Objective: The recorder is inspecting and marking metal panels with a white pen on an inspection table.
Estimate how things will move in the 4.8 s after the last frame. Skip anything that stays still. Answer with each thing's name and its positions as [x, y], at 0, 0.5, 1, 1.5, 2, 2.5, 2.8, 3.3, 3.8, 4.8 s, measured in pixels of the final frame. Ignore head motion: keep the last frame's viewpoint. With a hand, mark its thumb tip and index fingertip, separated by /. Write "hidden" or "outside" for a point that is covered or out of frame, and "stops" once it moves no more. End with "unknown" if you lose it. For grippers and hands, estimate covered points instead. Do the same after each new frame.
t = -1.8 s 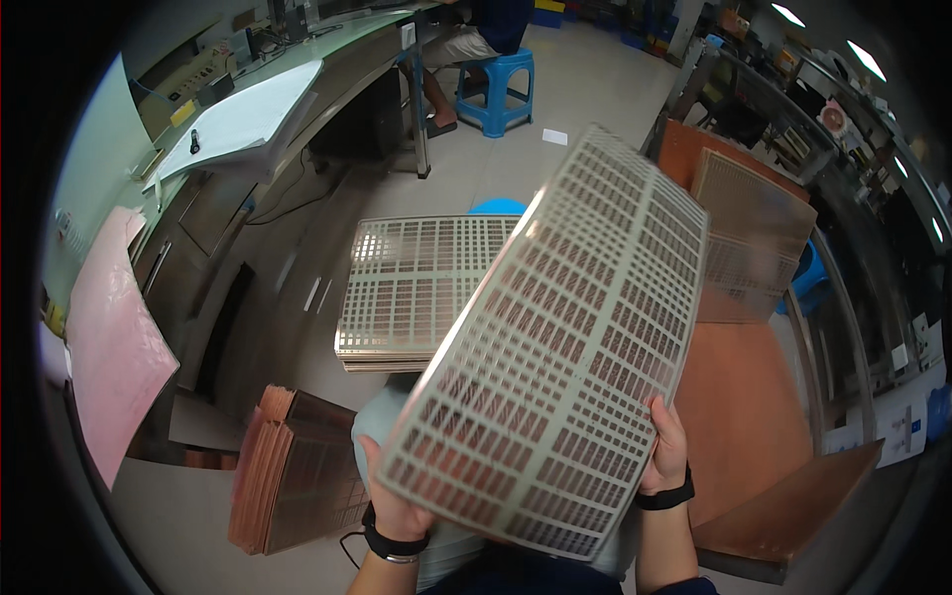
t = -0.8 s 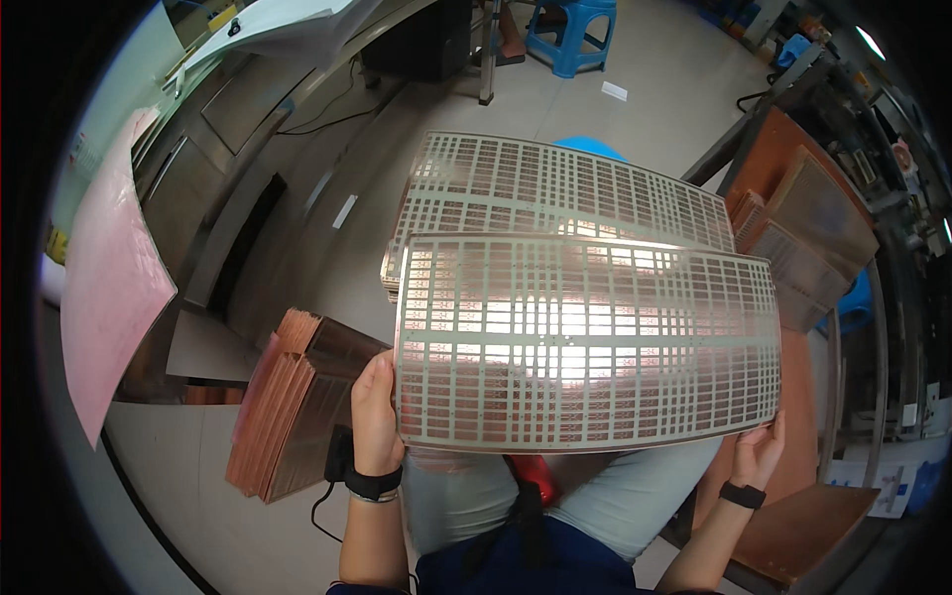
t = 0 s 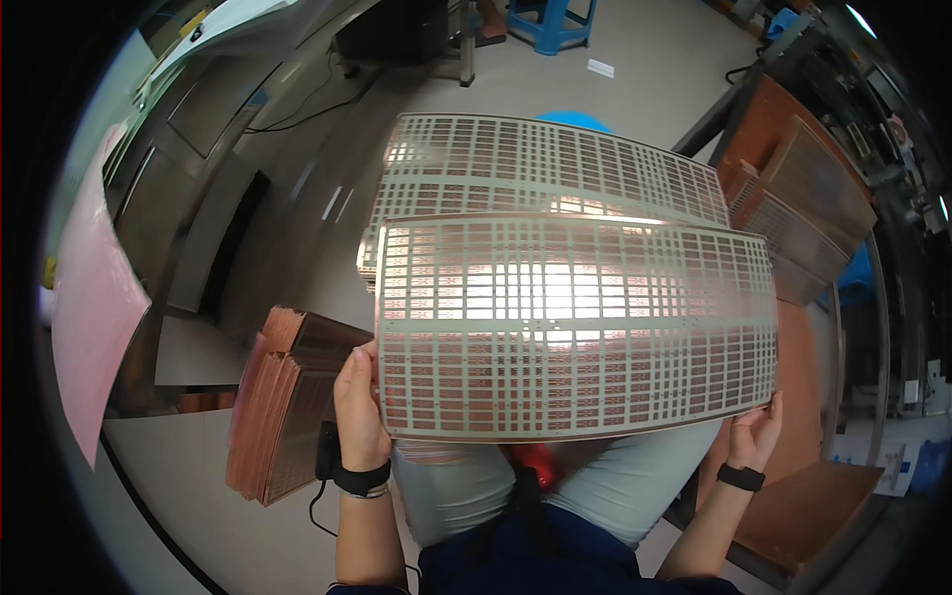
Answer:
slotted metal panel: [580, 326] [614, 325] [633, 320] [651, 324] [639, 314] [628, 333] [613, 339] [588, 341] [605, 327] [634, 355]
left hand: [357, 350]/[392, 344] [358, 350]/[386, 342] [358, 348]/[385, 344] [360, 345]/[383, 344] [350, 348]/[369, 344] [331, 350]/[350, 349] [335, 353]/[353, 354] [361, 367]/[376, 352] [349, 376]/[367, 359] [434, 367]/[451, 333]
right hand: [778, 393]/[773, 384] [796, 399]/[789, 392] [799, 399]/[791, 389] [807, 404]/[793, 375] [795, 395]/[787, 389] [791, 389]/[785, 372] [782, 387]/[777, 373] [769, 377]/[759, 370] [789, 370]/[778, 360] [797, 368]/[782, 346]

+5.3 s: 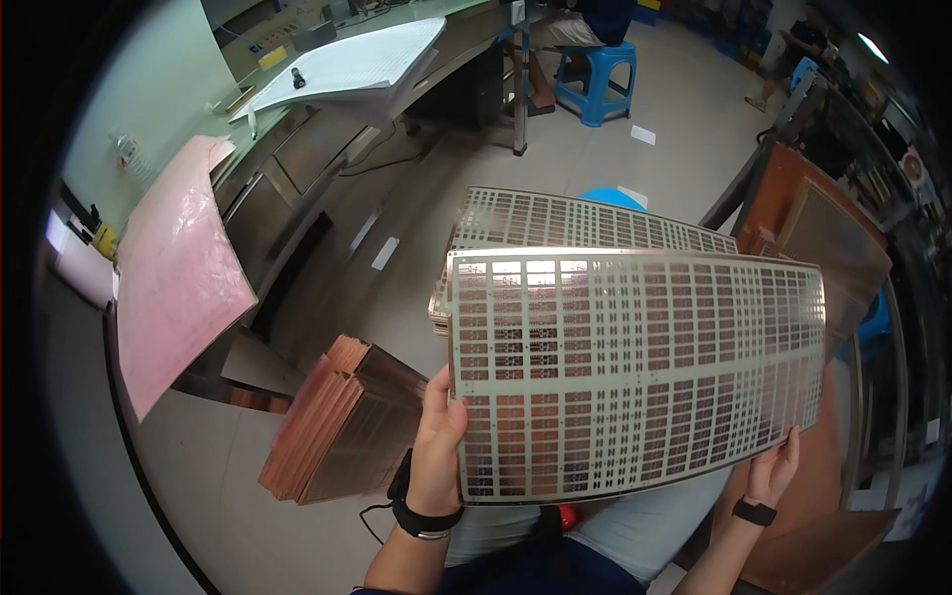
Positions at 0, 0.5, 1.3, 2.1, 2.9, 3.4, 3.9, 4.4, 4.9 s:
slotted metal panel: [647, 375] [694, 370] [770, 357] [878, 380] [874, 312] stops
slotted metal panel: [595, 226] [595, 226] [595, 226] [595, 226] [595, 226] [623, 273] [625, 269] [604, 342] [594, 322]
left hand: [459, 401]/[464, 362] [437, 401]/[441, 364] [428, 391]/[433, 364] [565, 411]/[574, 390] [547, 403]/[556, 392] [554, 420]/[564, 415] [551, 425]/[564, 420] [590, 414]/[591, 386] [515, 396]/[538, 382]
right hand: [796, 430]/[792, 412] [796, 440]/[796, 421] [795, 443]/[790, 410] [848, 429]/[863, 422] [754, 337]/[759, 315] [744, 348]/[748, 326] [764, 338]/[759, 330] [723, 445]/[708, 433] [760, 434]/[731, 419]

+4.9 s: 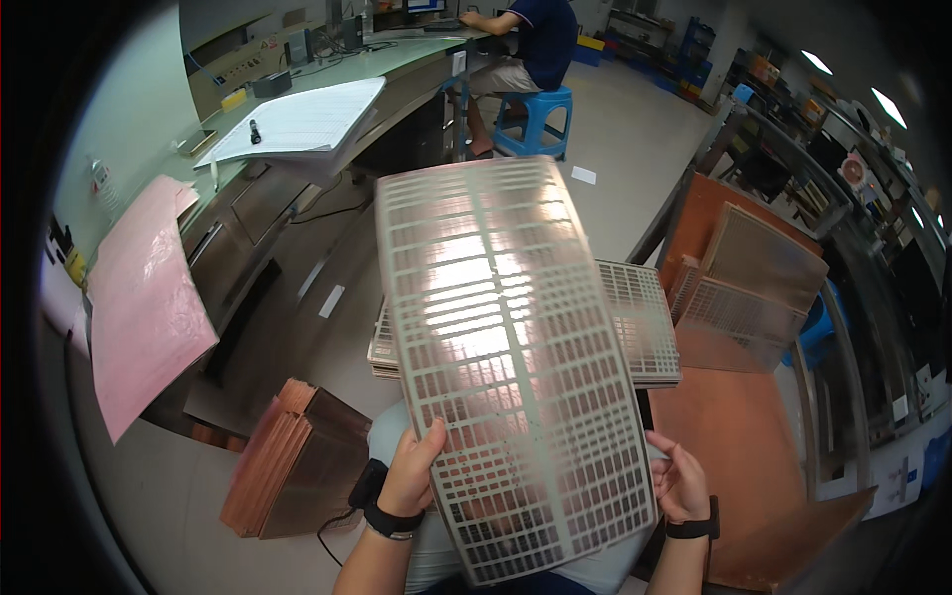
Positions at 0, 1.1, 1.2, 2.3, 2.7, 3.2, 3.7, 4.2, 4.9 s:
slotted metal panel: [513, 357] [585, 389] [584, 389] [594, 396] [595, 392] [596, 392] [575, 398] [521, 389] [529, 397]
left hand: [438, 423]/[460, 412] [375, 421]/[384, 409] [369, 420]/[379, 408] [360, 417]/[371, 405] [353, 416]/[360, 399] [349, 418]/[349, 403] [355, 428]/[359, 415] [352, 408]/[356, 394] [203, 185]/[201, 178]
right hand: [687, 444]/[655, 434] [773, 427]/[768, 402] [773, 428]/[767, 403] [772, 444]/[749, 422] [766, 446]/[748, 425] [765, 448]/[749, 428] [759, 433]/[742, 413] [695, 400]/[680, 390] [682, 413]/[676, 398]

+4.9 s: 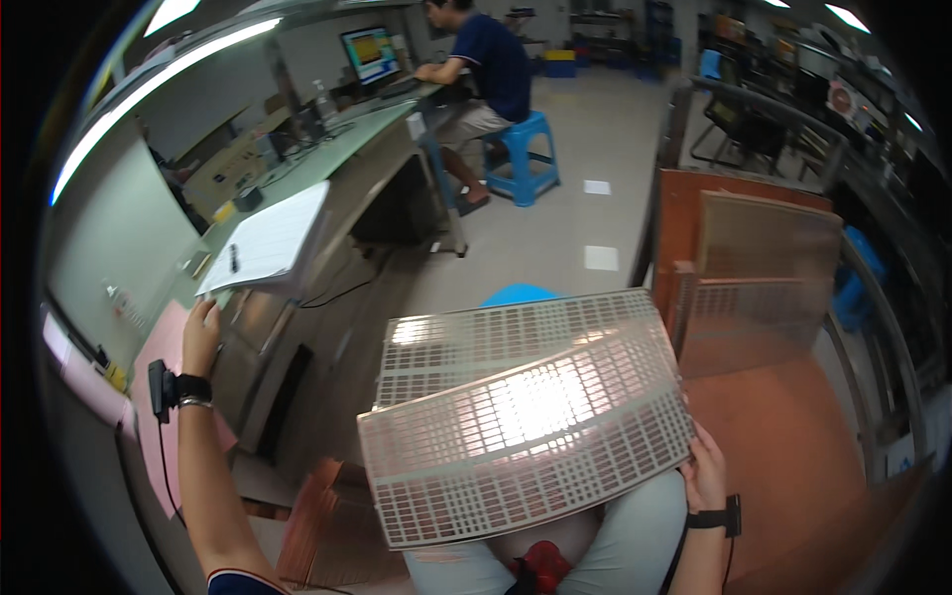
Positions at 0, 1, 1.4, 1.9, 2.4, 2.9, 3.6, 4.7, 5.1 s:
slotted metal panel: [533, 446] [557, 465] [575, 442] [550, 435] [554, 423] [559, 427] hidden [557, 430] [555, 429]
white pen: hidden hidden [620, 490] [720, 396] [706, 393] [704, 397] stops
left hand: [212, 308]/[211, 302] [367, 428]/[388, 422] [555, 493]/[565, 496] [537, 474]/[530, 435] stops
right hand: [694, 439]/[688, 423] [693, 465]/[701, 437] [609, 484]/[592, 488] [693, 389]/[689, 389] [673, 380]/[677, 386] stops

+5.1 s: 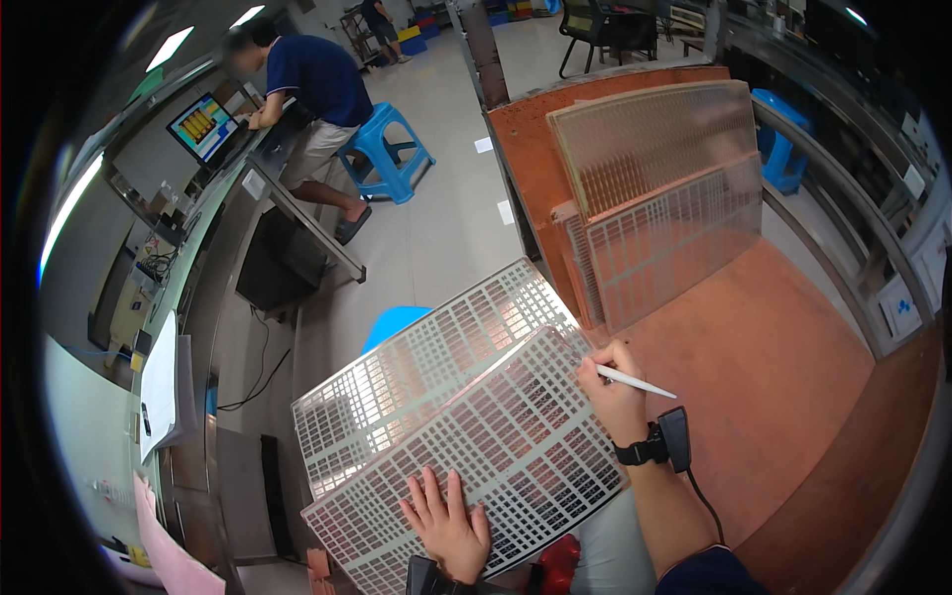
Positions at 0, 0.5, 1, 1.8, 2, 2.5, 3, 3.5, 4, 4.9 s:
slotted metal panel: [473, 466] [471, 469] [474, 475] [469, 499] [450, 522] [475, 523] [489, 499] stops
white pen: [629, 381] [633, 378] [596, 390] [652, 392] [693, 413] [686, 481] [712, 528] [718, 548] [707, 536] [713, 519]
left hand: [476, 511]/[450, 476] [478, 510]/[451, 477] [402, 479]/[372, 453] [351, 523]/[326, 518] [320, 560]/[289, 562] [346, 575]/[338, 587] outside/[422, 587] outside/[420, 585] outside/[419, 585] [425, 577]/[426, 560]
right hand: [582, 362]/[592, 368] [587, 360]/[593, 364] [579, 367]/[586, 346] [608, 374]/[602, 350] [645, 390]/[640, 374] [651, 455]/[648, 453] [694, 509]/[677, 494] [680, 528]/[676, 529] [667, 515]/[666, 516] [665, 504]/[674, 507]

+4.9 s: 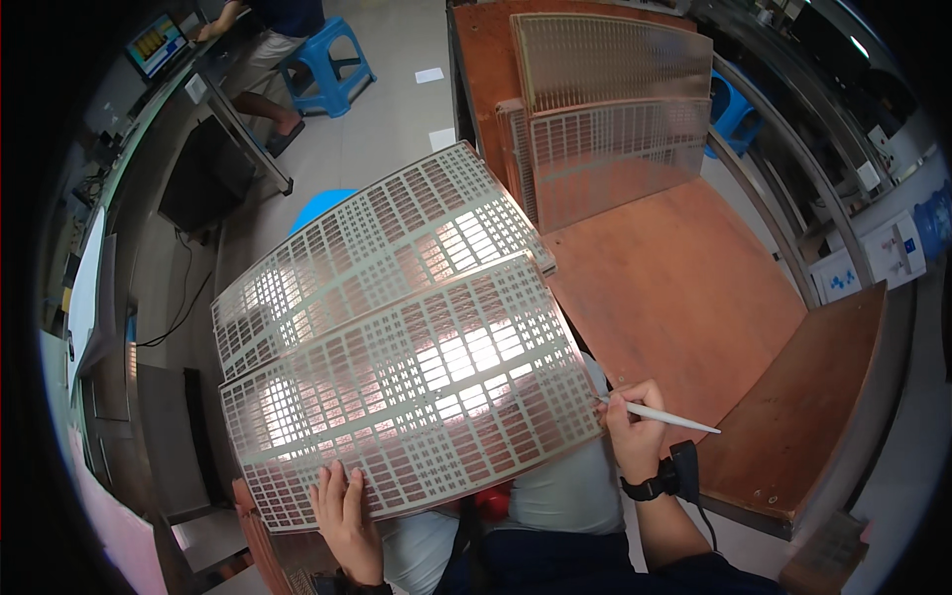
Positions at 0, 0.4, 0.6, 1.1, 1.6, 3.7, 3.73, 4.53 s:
slotted metal panel: [414, 399] [414, 399] [415, 396] [406, 405] [395, 402] [341, 391] [339, 391] [379, 378]
left hand: [355, 496]/[354, 474] [355, 499]/[353, 476] [357, 497]/[355, 474] [365, 499]/[361, 474] [367, 500]/[362, 473] [253, 472]/[272, 466] [252, 475]/[271, 467] [259, 491]/[285, 476]
right hand: [609, 399]/[619, 402] [609, 403]/[618, 405] [604, 401]/[614, 403] [609, 405]/[617, 408] [609, 393]/[618, 395] [644, 301]/[621, 298] [646, 294]/[623, 290] [648, 287]/[639, 280]

